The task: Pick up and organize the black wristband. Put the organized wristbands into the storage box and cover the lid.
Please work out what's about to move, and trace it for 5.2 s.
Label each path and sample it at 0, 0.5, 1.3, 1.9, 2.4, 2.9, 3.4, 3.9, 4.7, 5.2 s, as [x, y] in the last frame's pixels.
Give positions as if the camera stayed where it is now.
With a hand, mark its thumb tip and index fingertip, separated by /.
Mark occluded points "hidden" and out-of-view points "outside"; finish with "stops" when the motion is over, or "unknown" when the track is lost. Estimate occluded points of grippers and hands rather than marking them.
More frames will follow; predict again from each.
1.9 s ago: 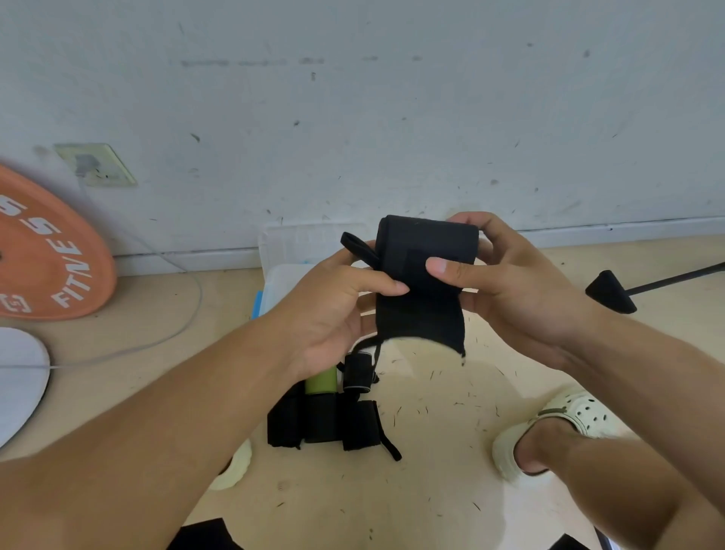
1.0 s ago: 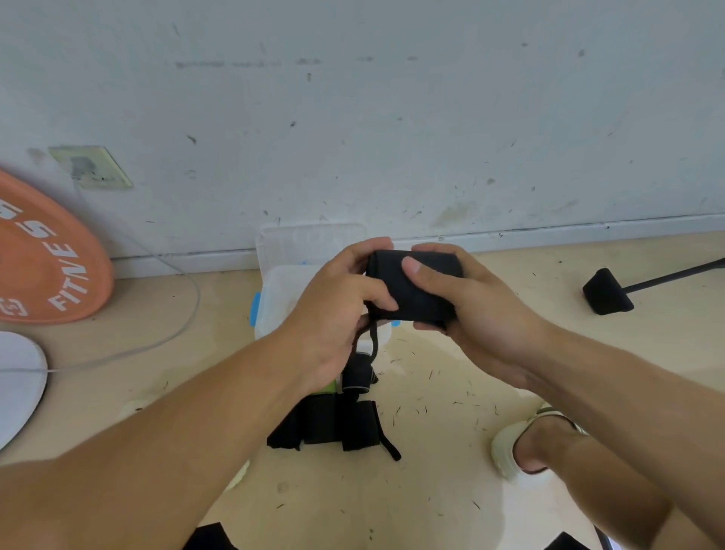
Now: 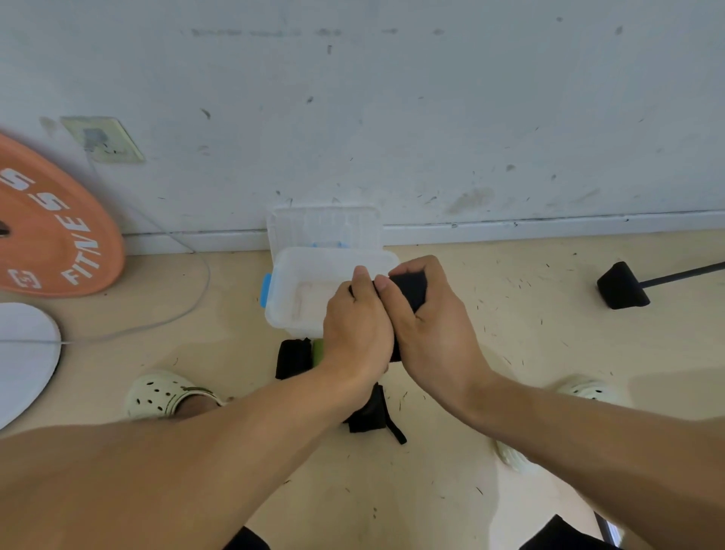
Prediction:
black wristband: [406, 297] [376, 295] [372, 277] [371, 258] [389, 281] [388, 288] [389, 305] [403, 379] [405, 364] [403, 366]
left hand: [357, 264]/[389, 286] [343, 291]/[361, 284] [390, 250]/[388, 254] [380, 234]/[376, 237] [387, 246]/[413, 278] [400, 270]/[379, 271] [403, 290]/[381, 297] [337, 407]/[334, 368] [372, 395]/[368, 368] [365, 381]/[365, 357]
right hand: [382, 276]/[392, 279] [360, 262]/[368, 248] [399, 289]/[380, 240] [443, 236]/[435, 227] [371, 313]/[397, 257] [387, 317]/[397, 217] [380, 354]/[381, 264] [402, 402]/[401, 357] [392, 360]/[430, 349] [390, 365]/[420, 350]

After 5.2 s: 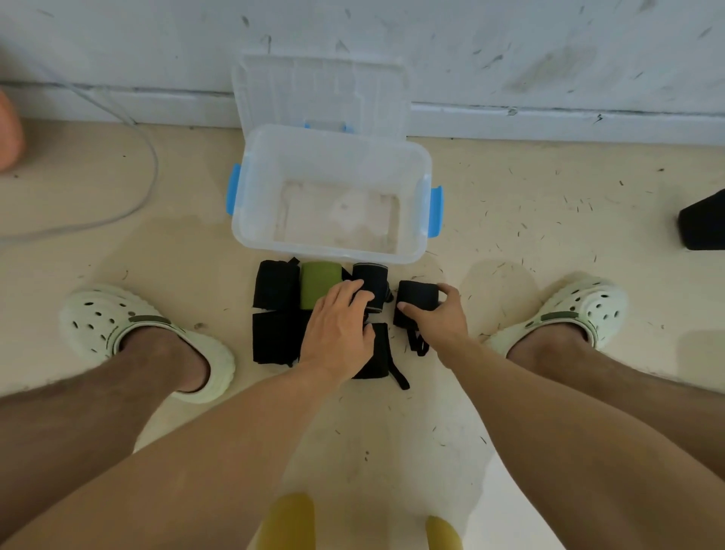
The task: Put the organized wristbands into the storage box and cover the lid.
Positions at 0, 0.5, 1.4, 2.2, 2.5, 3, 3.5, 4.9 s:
black wristband: [416, 304] [493, 198] [304, 191] [296, 192] stops
black wristband with grey trim: [370, 285] [370, 285] [370, 285] [370, 285] [370, 285] [364, 288] [355, 296] [295, 232]
left hand: [367, 324]/[369, 293] [310, 254]/[327, 210] [313, 258]/[242, 163] [315, 252]/[255, 171] [298, 268]/[301, 192] [305, 281]/[303, 209] [298, 279]/[288, 196] [282, 262]/[253, 179]
right hand: [400, 302]/[439, 284] [472, 217]/[519, 158] [289, 186]/[314, 193] [330, 158]/[325, 165] [369, 284]/[387, 299] [349, 293]/[369, 301] [363, 319]/[367, 284] [333, 186]/[335, 185]

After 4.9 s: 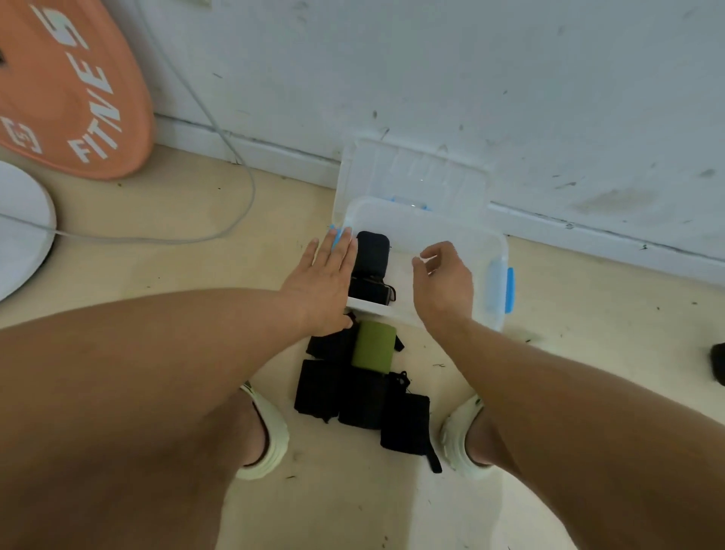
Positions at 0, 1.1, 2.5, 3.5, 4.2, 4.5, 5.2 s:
green wristband: [374, 346] [380, 345] [406, 264] stops
black wristband: [332, 344] [332, 344] [332, 344] [323, 335] [368, 297] [451, 272] [438, 272]
left hand: [354, 317]/[349, 238] [350, 331]/[346, 249] [362, 311]/[351, 232] [276, 352]/[285, 331] [315, 255]/[316, 215] [376, 305]/[343, 231] [377, 308]/[343, 240]
right hand: [421, 260]/[423, 259] [371, 362]/[395, 330] [424, 244]/[435, 241] [315, 342]/[334, 338] [362, 326]/[378, 283] [449, 283]/[465, 283] [443, 278]/[458, 262]

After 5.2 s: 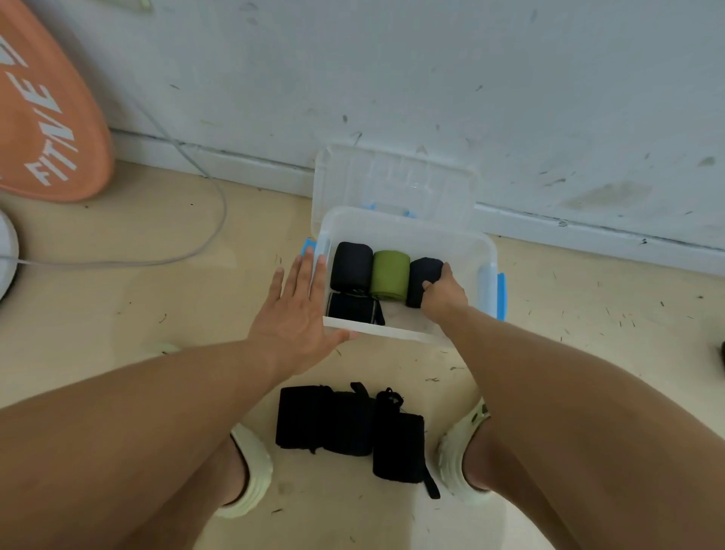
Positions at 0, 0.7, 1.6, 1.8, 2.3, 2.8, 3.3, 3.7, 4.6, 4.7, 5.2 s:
black wristband: [350, 423] [350, 423] [334, 426] [331, 423] [410, 278] [395, 308] [393, 314] [402, 318] stops
black wristband: [399, 447] [399, 447] [399, 447] [399, 447] [399, 447] [399, 447] [399, 447] [399, 447] [390, 442] [386, 444] [395, 395]
left hand: [357, 326]/[317, 255] [293, 367]/[297, 289] [292, 355]/[297, 282] [303, 345]/[312, 273] [322, 344]/[327, 277] [325, 344]/[329, 284] [322, 349]/[329, 286] [336, 353]/[349, 297] [335, 401]/[348, 362] [336, 398]/[349, 360] [320, 349]/[331, 303]
right hand: [430, 287]/[446, 268] [333, 393]/[333, 376] [326, 450]/[346, 393] [327, 452]/[335, 389] [428, 305]/[405, 252] [400, 329]/[395, 298] [400, 314]/[395, 294] [419, 271]/[400, 255] [379, 455]/[415, 438] [376, 462]/[413, 434] [400, 439]/[401, 378]

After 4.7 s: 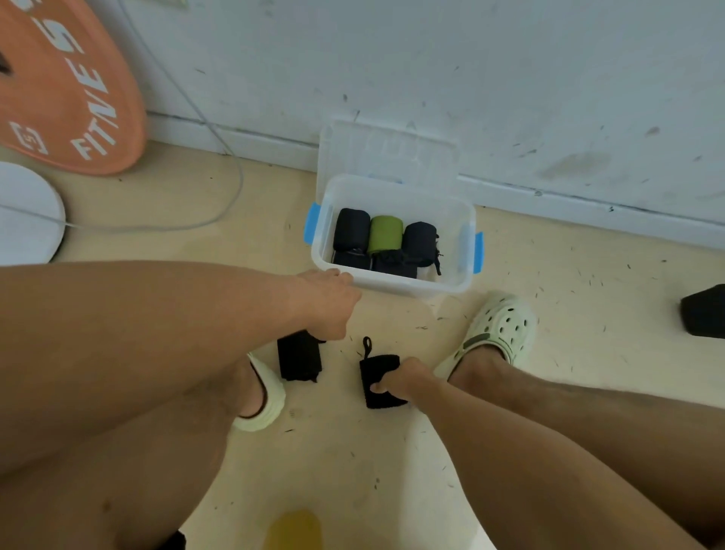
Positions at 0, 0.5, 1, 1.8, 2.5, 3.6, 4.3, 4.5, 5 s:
black wristband: [382, 381] [388, 328] [373, 240] [360, 238] [371, 237] stops
black wristband: [299, 356] [299, 356] [299, 356] [299, 356] [298, 353] [421, 243] [412, 239] stops
left hand: [339, 324]/[349, 298] [325, 286]/[334, 251] [317, 288]/[324, 256] [304, 261]/[318, 237] [269, 287]/[278, 263] [328, 287]/[352, 255] [338, 274]/[362, 240] [349, 269]/[367, 242] [349, 274]/[354, 239]
right hand: [373, 387]/[404, 370] [389, 346]/[392, 308] [357, 238]/[382, 244] [371, 227]/[364, 219] [291, 359]/[321, 349] [419, 241]/[432, 249] [423, 225]/[434, 237] [444, 191]/[451, 189] [433, 156]/[433, 135]

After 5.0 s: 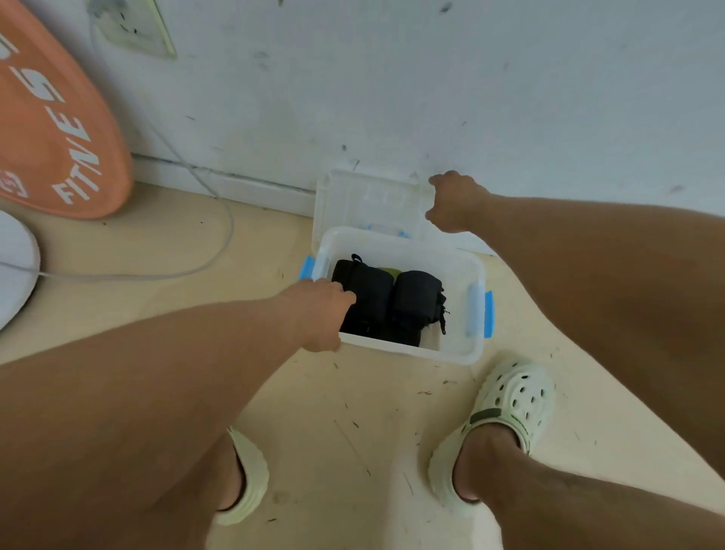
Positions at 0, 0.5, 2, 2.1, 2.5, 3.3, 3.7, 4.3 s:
clear lid with blue handle: [376, 205] [371, 219] [395, 292] [395, 292] [395, 293] [397, 292] [405, 267] [408, 258]
clear storage box with blue latches: [398, 295] [398, 295] [398, 295] [398, 295] [398, 295] [400, 303] [409, 279] [411, 271]
left hand: [343, 342]/[350, 299] [334, 325]/[335, 312] [318, 310]/[302, 269] [317, 310]/[304, 275] [323, 294]/[302, 288] [312, 296]/[308, 296] [337, 284]/[333, 269] [349, 279]/[336, 257]
right hand: [438, 210]/[437, 186] [420, 214]/[425, 197] [461, 302]/[487, 275] [460, 304]/[480, 298] [463, 309]/[471, 313] [462, 301]/[473, 310] [467, 275]/[478, 285] [468, 273]/[486, 272]

